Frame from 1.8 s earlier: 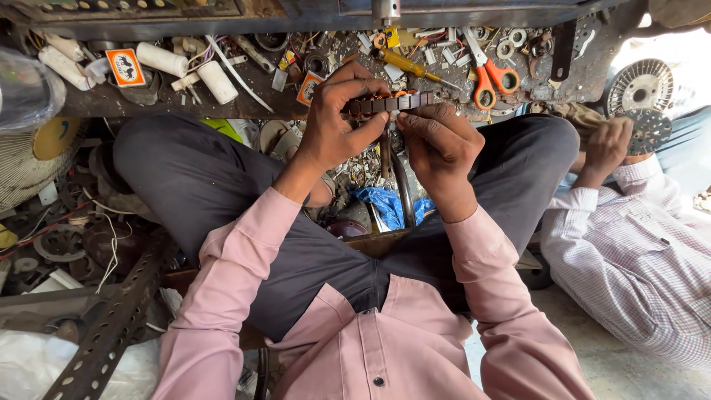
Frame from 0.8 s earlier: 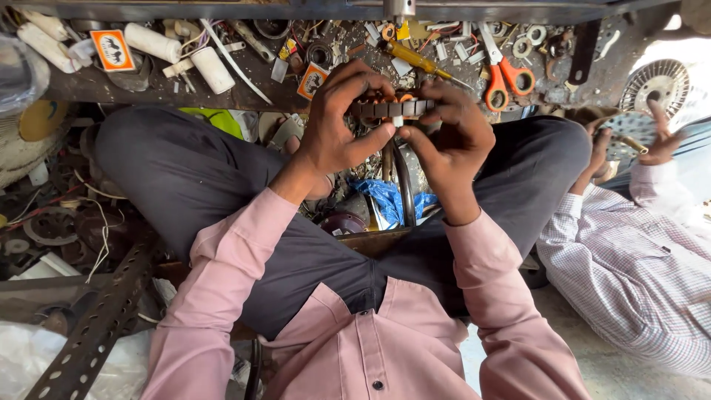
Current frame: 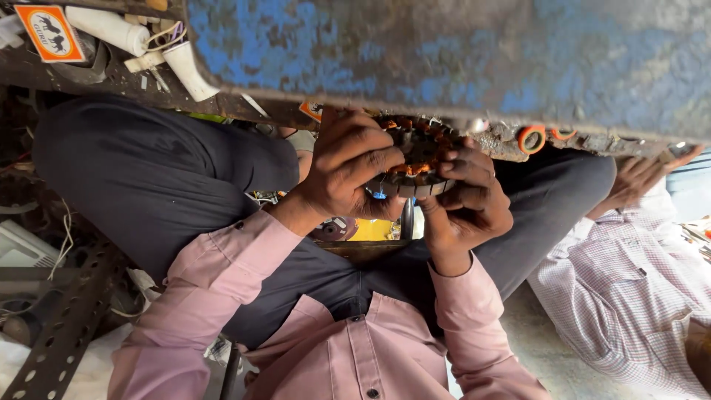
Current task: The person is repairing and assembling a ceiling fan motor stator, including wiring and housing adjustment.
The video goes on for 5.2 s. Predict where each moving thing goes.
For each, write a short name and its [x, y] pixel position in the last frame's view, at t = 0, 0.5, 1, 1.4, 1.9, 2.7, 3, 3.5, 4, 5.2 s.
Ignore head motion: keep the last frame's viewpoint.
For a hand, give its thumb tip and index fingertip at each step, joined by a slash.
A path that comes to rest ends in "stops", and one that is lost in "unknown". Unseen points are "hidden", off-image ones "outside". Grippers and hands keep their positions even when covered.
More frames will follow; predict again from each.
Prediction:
fan stator with copper coils and shaft: [413, 161] [416, 162] [424, 154] [414, 165] [420, 163] [421, 156] [423, 154] [418, 165] [421, 132] [412, 111]
left hand: [409, 197]/[396, 157] [415, 194]/[401, 159] [417, 179]/[426, 145] [417, 187]/[417, 148] [417, 189]/[423, 171] [418, 191]/[434, 165] [418, 189]/[448, 175] [417, 197]/[428, 130] [424, 156]/[414, 107] [405, 124]/[401, 94]
right hand: [417, 191]/[447, 203] [422, 187]/[460, 204] [432, 161]/[439, 171] [425, 168]/[451, 182] [421, 172]/[451, 199] [422, 174]/[451, 198] [427, 168]/[453, 199] [423, 177]/[450, 198] [436, 142]/[474, 156] unknown

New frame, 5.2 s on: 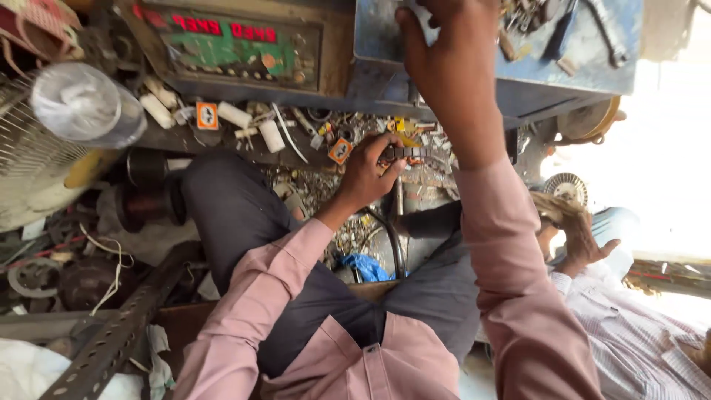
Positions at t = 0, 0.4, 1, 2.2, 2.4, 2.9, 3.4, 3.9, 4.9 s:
right hand: [410, 16]/[414, 5] [416, 29]/[421, 30] [419, 173]/[427, 168] [412, 170]/[417, 165] [411, 169]/[416, 164] [408, 166]/[414, 166] [433, 174]/[431, 165] [422, 167]/[428, 160] [417, 167]/[420, 168]

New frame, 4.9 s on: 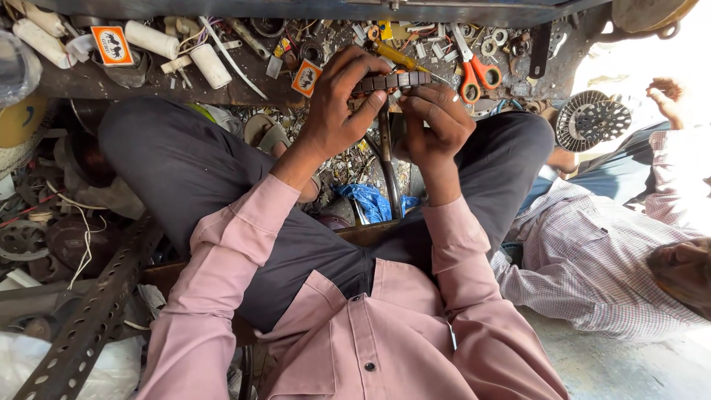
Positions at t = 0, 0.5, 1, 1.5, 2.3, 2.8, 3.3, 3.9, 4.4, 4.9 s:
fan stator with copper coils and shaft: [390, 81] [390, 86] [390, 84] [391, 82] [395, 120] [399, 113] [402, 82] [380, 61] [381, 54] [378, 50]
left hand: [380, 94]/[382, 72] [380, 96]/[382, 78] [381, 96]/[382, 78] [379, 97]/[379, 77] [405, 137]/[389, 111] [406, 117]/[391, 94] [394, 97]/[395, 61] [373, 73]/[359, 36] [375, 57]/[363, 21] [373, 53]/[358, 12]
right hand: [403, 98]/[406, 100] [397, 97]/[404, 98] [395, 99]/[401, 96] [394, 106]/[399, 93] [407, 125]/[431, 140] [401, 117]/[428, 126] [405, 86]/[415, 89] [430, 74]/[435, 64] outside outside

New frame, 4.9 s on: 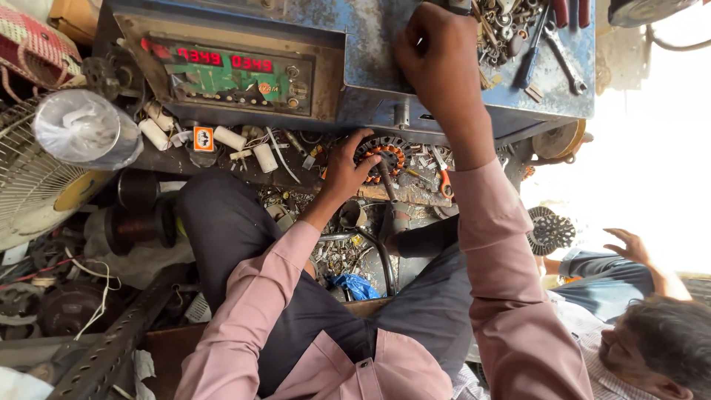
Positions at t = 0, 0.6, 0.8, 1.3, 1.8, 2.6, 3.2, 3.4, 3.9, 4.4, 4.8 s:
fan stator with copper coils and shaft: [380, 156] [376, 159] [376, 155] [376, 155] [376, 155] [376, 155] [371, 159] [375, 169] [389, 173] stops
small white insulation strip: hidden [434, 162] [402, 213] [403, 220] [405, 217] [426, 204] [373, 204] [399, 188] [393, 179] stops
left hand: [379, 156]/[370, 131] [370, 166]/[358, 141] [399, 215]/[389, 204] [405, 221]/[399, 217] [402, 217]/[398, 218] [382, 23]/[376, 24] [370, 163]/[351, 138] [379, 172]/[366, 151] [386, 183]/[383, 160] [383, 182]/[381, 167] [382, 179]/[378, 166]
right hand: [401, 31]/[414, 33] [438, 171]/[442, 166] [402, 217]/[405, 211] [403, 221]/[412, 214] [401, 223]/[411, 210] [422, 206]/[440, 198] [375, 207]/[379, 202] [402, 191]/[407, 190] [399, 186]/[398, 180] [396, 189]/[396, 182] [392, 183]/[396, 176]

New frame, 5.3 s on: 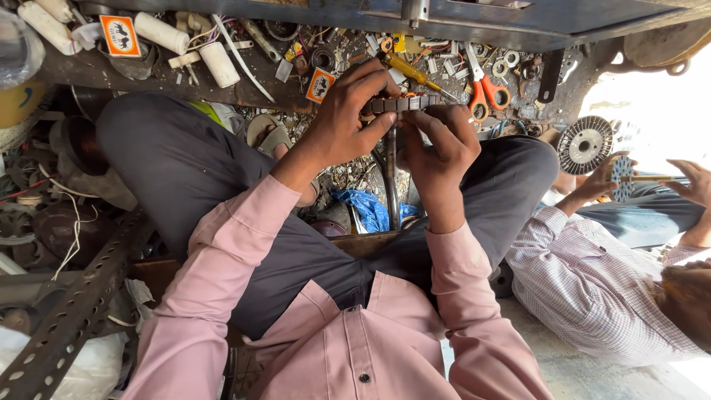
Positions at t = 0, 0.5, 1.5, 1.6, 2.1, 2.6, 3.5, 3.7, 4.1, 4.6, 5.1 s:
fan stator with copper coils and shaft: [404, 104] [403, 130] [418, 114] [420, 109] [393, 117] [409, 108] [411, 106] [411, 106] [411, 104] [409, 103] [402, 98]
yellow-handled screwdriver: [419, 77] [419, 77] [419, 77] [419, 77] [419, 77] [428, 63] [496, 132] [496, 132] [487, 135] [461, 155] [455, 136]
left hand: [389, 117]/[388, 97] [397, 138]/[392, 114] [408, 131]/[418, 105] [413, 123]/[415, 96] [378, 143]/[390, 111] [407, 116]/[400, 99] [409, 117]/[402, 93] [408, 118]/[401, 94] [412, 115]/[403, 94] [407, 114]/[397, 95] [395, 113]/[389, 89]
right hand: [404, 121]/[414, 114] [406, 140]/[424, 144] [411, 121]/[422, 120] [416, 121]/[423, 116] [411, 130]/[422, 108] [443, 76]/[443, 55] [461, 118]/[492, 113] [463, 118]/[494, 112] [447, 120]/[478, 116] [432, 130]/[456, 129] [419, 120]/[442, 119]

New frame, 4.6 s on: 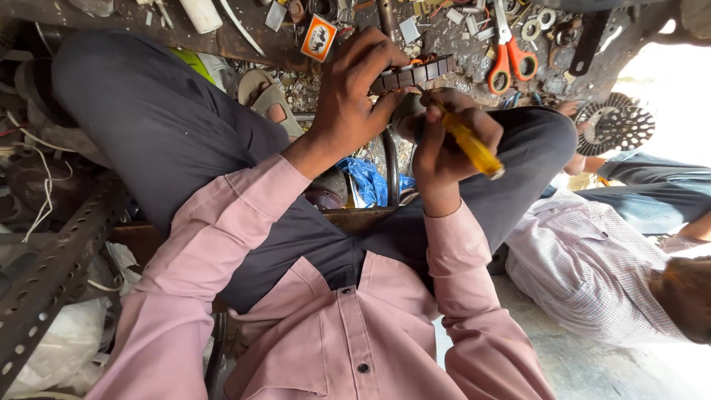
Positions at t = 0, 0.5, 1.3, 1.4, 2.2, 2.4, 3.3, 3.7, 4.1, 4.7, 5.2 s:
fan stator with copper coils and shaft: [411, 74] [401, 68] [394, 69] [405, 67] [387, 88] [396, 82] [405, 79] [401, 76] [406, 73] [408, 69] [408, 67]
yellow-handled screwdriver: [464, 138] [455, 118] [485, 48] [465, 38] [418, 26] stops
left hand: [407, 88]/[397, 65] [394, 85]/[388, 56] [399, 79]/[390, 54] [406, 82]/[392, 54] [403, 97]/[383, 71] [402, 100]/[384, 72] [400, 94]/[386, 72] [400, 91]/[392, 70] [402, 87]/[394, 67] [403, 84]/[397, 59] [404, 84]/[401, 56]
right hand: [434, 108]/[463, 108] [421, 96]/[448, 97] [474, 66]/[488, 55] [457, 62]/[469, 43] unknown

